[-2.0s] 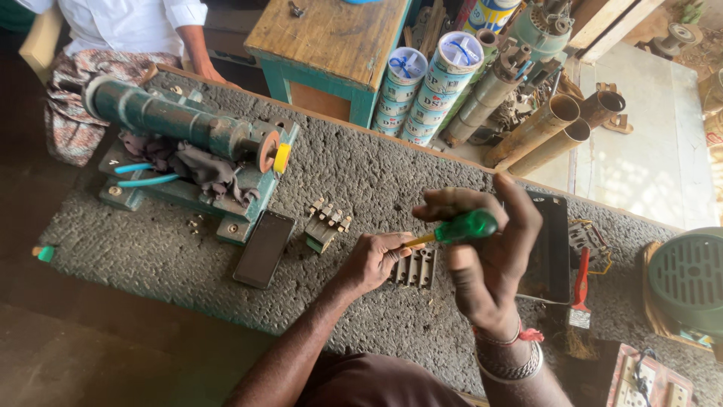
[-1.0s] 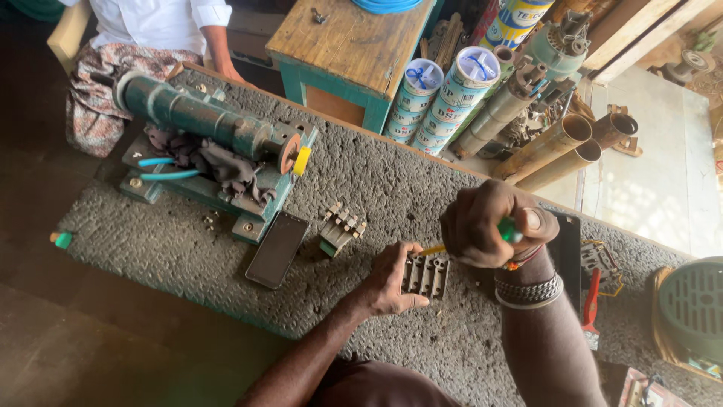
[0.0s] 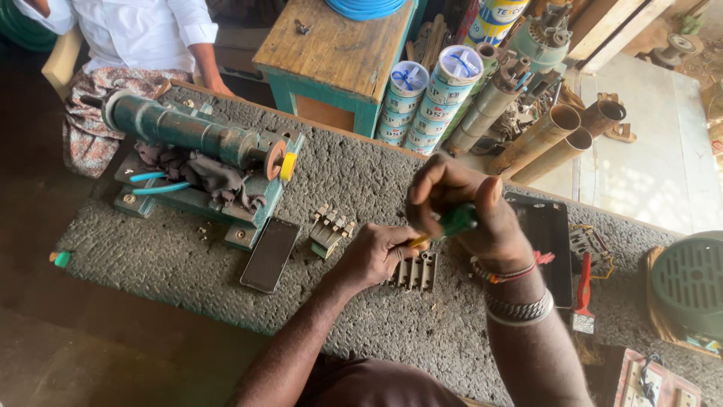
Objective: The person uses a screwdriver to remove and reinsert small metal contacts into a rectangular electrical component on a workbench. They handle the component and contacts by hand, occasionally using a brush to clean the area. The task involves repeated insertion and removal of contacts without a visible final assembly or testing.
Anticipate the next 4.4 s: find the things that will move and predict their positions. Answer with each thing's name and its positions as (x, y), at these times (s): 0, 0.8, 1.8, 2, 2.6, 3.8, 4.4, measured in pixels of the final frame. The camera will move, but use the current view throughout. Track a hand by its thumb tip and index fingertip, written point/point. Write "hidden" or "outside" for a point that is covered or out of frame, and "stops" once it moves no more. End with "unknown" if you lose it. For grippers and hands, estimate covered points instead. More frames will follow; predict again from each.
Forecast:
green-handled screwdriver with yellow shaft: (435, 232) (446, 212) (476, 235) (465, 241) (475, 239) stops
rectangular contactor block: (415, 269) (407, 267) (413, 267) (413, 267) (432, 264) (453, 253) (407, 266)
left hand: (423, 250)/(427, 240) (410, 254)/(410, 243) (412, 295)/(410, 244) (414, 295)/(410, 245) (402, 257)/(416, 258) (401, 264)/(406, 242) (382, 230)/(410, 227)
right hand: (505, 185)/(423, 205) (408, 241)/(402, 216) (454, 249)/(463, 252) (448, 260)/(462, 258) (417, 285)/(440, 240) (458, 257)/(459, 233) (398, 291)/(436, 250)

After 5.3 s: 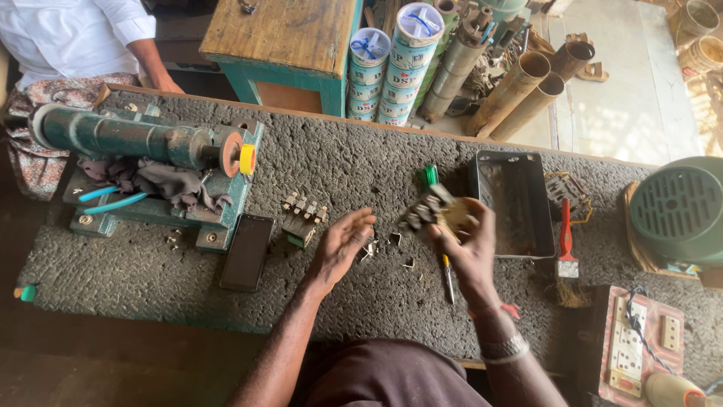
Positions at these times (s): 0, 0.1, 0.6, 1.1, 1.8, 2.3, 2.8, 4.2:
rectangular contactor block: (436, 215) (411, 218) (377, 199) stops
small bent metal contact: (409, 263) (409, 263) (403, 247) (397, 232) hidden hidden hidden hidden
left hand: (366, 227)/(369, 211) (374, 231)/(377, 207) (374, 200)/(355, 190) (374, 245)/(343, 206) (368, 257)/(369, 250) (338, 233)/(342, 241) (373, 239)/(371, 235) (418, 246)/(423, 243)
right hand: (431, 228)/(466, 198) (416, 221)/(443, 201) (405, 282)/(396, 263) (402, 241)/(404, 233) (387, 239)/(385, 239) (380, 253)/(376, 248) (398, 234)/(391, 239) (603, 237)/(605, 232)

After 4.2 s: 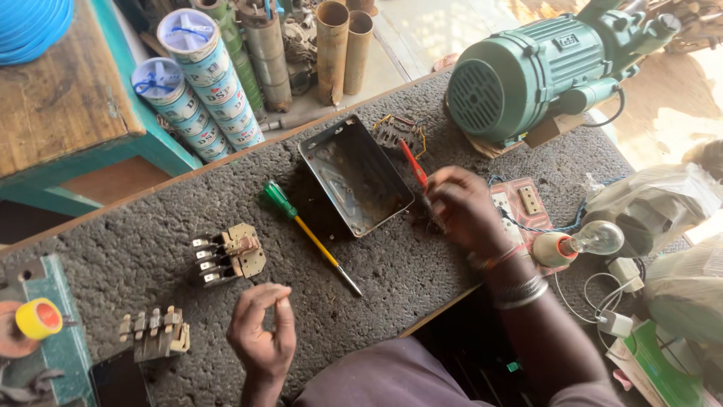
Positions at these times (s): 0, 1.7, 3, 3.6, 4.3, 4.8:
left hand: (284, 295)/(287, 289) (301, 278)/(306, 268) (322, 293)/(321, 280) (317, 329)/(318, 311) (332, 343)/(329, 322) (345, 342)/(343, 322)
right hand: (439, 189)/(438, 185) (592, 268)/(595, 261) (568, 298)/(567, 305) (629, 252)/(632, 248) (414, 225)/(416, 218) (438, 250)/(436, 238)

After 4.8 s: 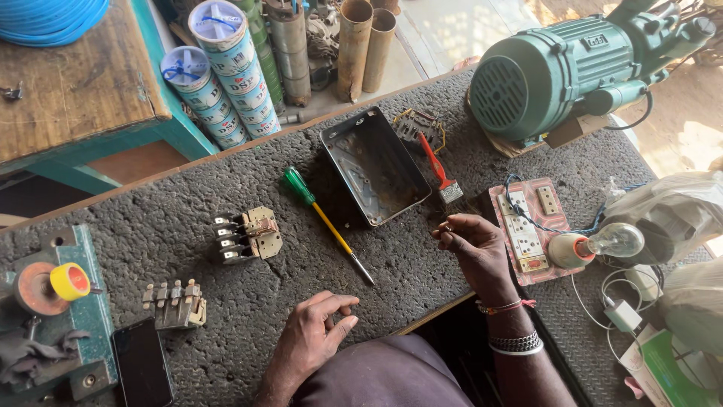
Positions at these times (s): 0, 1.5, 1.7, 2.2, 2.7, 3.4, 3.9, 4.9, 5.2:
green-handled screwdriver with yellow shaft: (330, 225) (330, 225) (331, 232) (333, 200) (327, 288) (268, 329) (255, 320) (180, 354) (199, 364)
rectangular contactor block: (249, 236) (266, 252) (279, 267) (290, 286) (291, 288) (296, 295) (296, 294) (295, 287) (292, 287)
left hand: (355, 319)/(354, 301) (260, 262)/(237, 246) (270, 280)/(254, 259) (282, 307)/(292, 292) (306, 291)/(303, 264) (313, 282)/(321, 274) (309, 280)/(319, 277) (319, 278)/(326, 273) (314, 287)/(323, 281)
right hand: (450, 235)/(449, 223) (318, 227)/(318, 189) (318, 207)/(307, 172) (352, 178)/(387, 114) (355, 247)/(411, 214) (313, 282)/(330, 252) (306, 274)/(314, 229) (284, 256)/(287, 257) (311, 257)/(315, 279)

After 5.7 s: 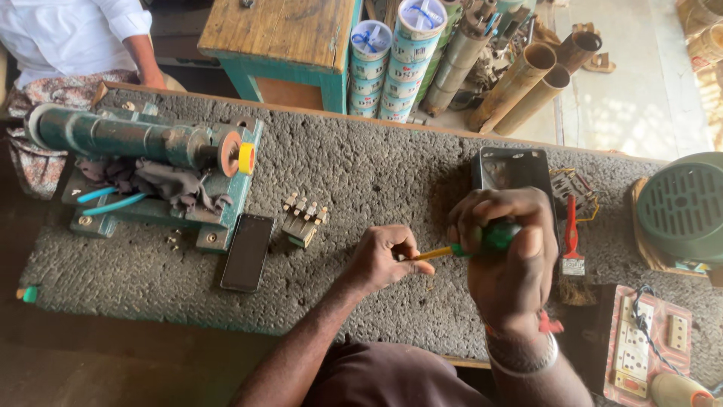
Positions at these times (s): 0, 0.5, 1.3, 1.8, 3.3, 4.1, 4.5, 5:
green-handled screwdriver with yellow shaft: (454, 250) (455, 240) (452, 241) (451, 240) (444, 286) (431, 245) (433, 251) (430, 253)
left hand: (429, 268)/(415, 258) (428, 263)/(421, 252) (415, 263)/(423, 256) (412, 261)/(421, 256) (411, 267)/(407, 268) (418, 269)/(409, 262) (402, 268)/(408, 263) (399, 267)/(405, 263)
right hand: (541, 238)/(488, 223) (417, 249)/(425, 232) (431, 247)/(424, 237) (426, 250)/(422, 240) (523, 297)/(463, 233) (419, 263)/(413, 242) (415, 263)/(413, 248) (412, 266)/(409, 251)

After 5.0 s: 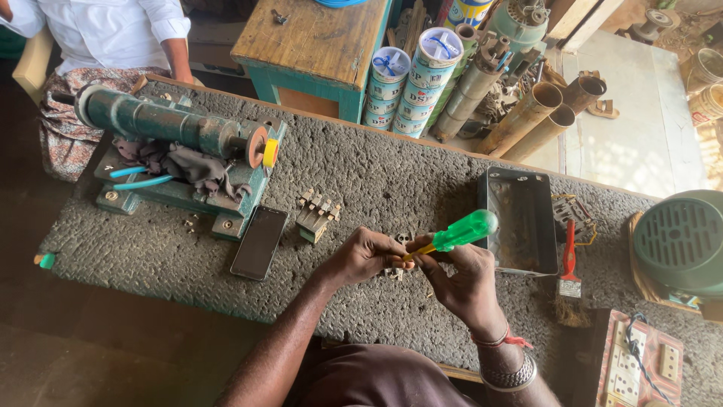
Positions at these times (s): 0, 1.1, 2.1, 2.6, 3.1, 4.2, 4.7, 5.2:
green-handled screwdriver with yellow shaft: (437, 244) (418, 251) (424, 244) (426, 241) (424, 244) (405, 257) (409, 248) (427, 223)
left hand: (404, 262)/(410, 260) (400, 269)/(410, 267) (407, 271)/(407, 264) (391, 261)/(398, 256) (390, 263)/(395, 261) (387, 267)/(390, 266) (410, 284)/(390, 232) (415, 278)/(403, 229)
right hand: (420, 255)/(418, 240) (510, 224)/(476, 241) (413, 260)/(401, 238) (409, 249)/(407, 230) (405, 256)/(399, 236) (438, 265)/(442, 222) (435, 253)/(438, 224) (454, 220)/(454, 195)

